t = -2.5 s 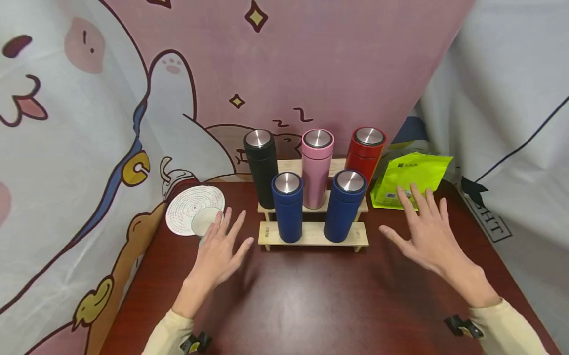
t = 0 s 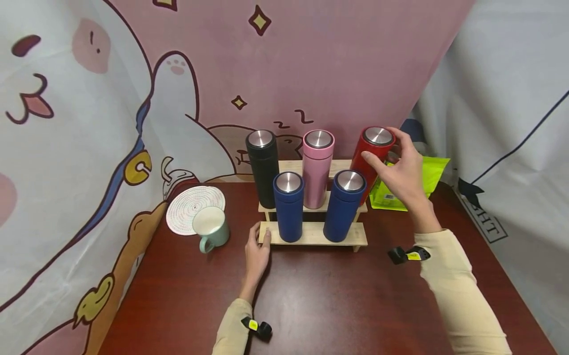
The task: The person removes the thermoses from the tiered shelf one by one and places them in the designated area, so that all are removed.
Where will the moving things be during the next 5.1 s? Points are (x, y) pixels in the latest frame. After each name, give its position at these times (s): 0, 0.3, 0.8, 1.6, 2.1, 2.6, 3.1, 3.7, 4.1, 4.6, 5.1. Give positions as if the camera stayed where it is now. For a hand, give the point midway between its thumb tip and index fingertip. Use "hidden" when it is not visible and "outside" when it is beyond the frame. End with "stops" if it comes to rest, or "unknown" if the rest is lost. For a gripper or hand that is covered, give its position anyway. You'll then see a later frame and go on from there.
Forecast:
red thermos: (369, 162) (383, 166) (409, 170) (452, 185) (467, 195) (475, 202) (470, 208) (468, 210) (474, 211) stops
right hand: (382, 141) (400, 139) (432, 141) (485, 157) (504, 169) (513, 177) (505, 184) (507, 174) (498, 152) (478, 135) (449, 121)

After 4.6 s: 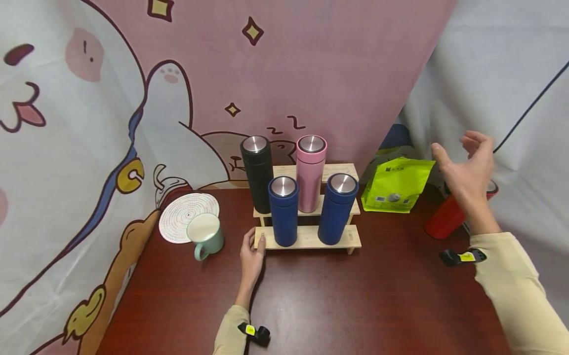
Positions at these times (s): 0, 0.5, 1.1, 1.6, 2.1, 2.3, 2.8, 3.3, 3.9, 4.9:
pink thermos: (309, 175) (309, 175) (309, 175) (309, 175) (309, 175) (309, 175) (311, 175) (322, 173) (346, 162) (397, 179)
right hand: (461, 137) (434, 124) (392, 118) (356, 128) (329, 135) (322, 139) (319, 150) (334, 145) (359, 141) (417, 150)

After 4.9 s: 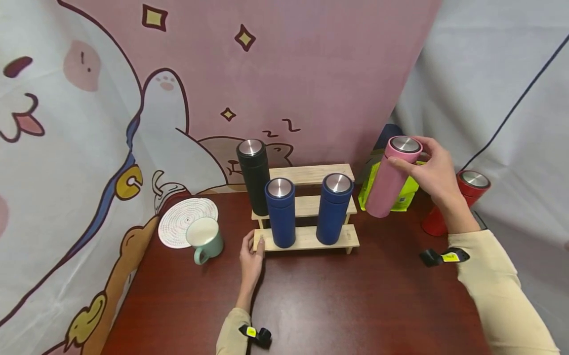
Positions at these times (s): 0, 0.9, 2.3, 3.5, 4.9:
pink thermos: (391, 177) (413, 198) (413, 205) (422, 204) (422, 204)
right hand: (409, 148) (433, 173) (437, 169) (367, 116) (263, 140)

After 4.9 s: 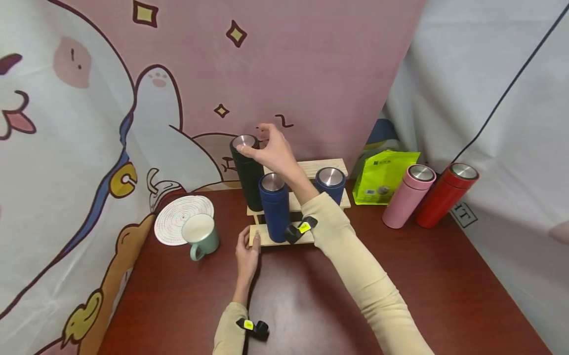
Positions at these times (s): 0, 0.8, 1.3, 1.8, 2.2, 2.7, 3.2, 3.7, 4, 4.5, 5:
black thermos: (250, 174) (252, 172) (265, 163) (284, 163) (296, 166) (311, 165) (330, 161) (349, 163) (359, 165) (373, 168) (373, 182)
right hand: (255, 136) (253, 143) (268, 137) (287, 136) (300, 137) (318, 136) (341, 135) (359, 134) (372, 132) (387, 138) (388, 157)

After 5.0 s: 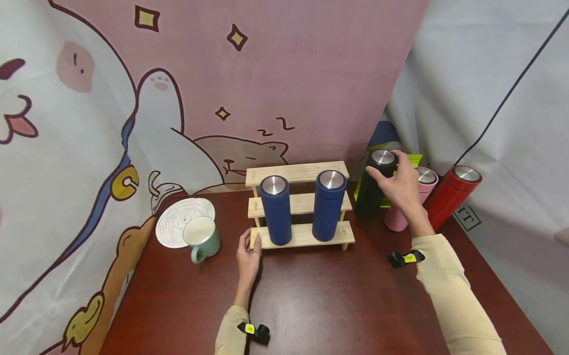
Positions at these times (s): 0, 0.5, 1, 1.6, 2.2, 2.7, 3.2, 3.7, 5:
black thermos: (374, 185) (369, 196) (367, 197) stops
blue thermos: (328, 206) (328, 206) (328, 206) (328, 206) (328, 206) (326, 206) (328, 207) (339, 208) (404, 217)
right hand: (389, 160) (385, 172) (384, 176) (387, 164) (363, 163) (339, 178) (337, 188) (351, 190) (425, 194)

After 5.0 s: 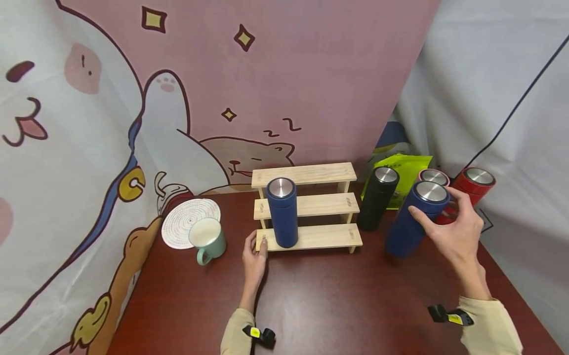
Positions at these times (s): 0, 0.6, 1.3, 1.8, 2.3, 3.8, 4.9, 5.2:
blue thermos: (415, 221) (455, 230) (477, 230) stops
right hand: (436, 197) (484, 208) (512, 209) (513, 211) (515, 187) (358, 180) (289, 198) (287, 200)

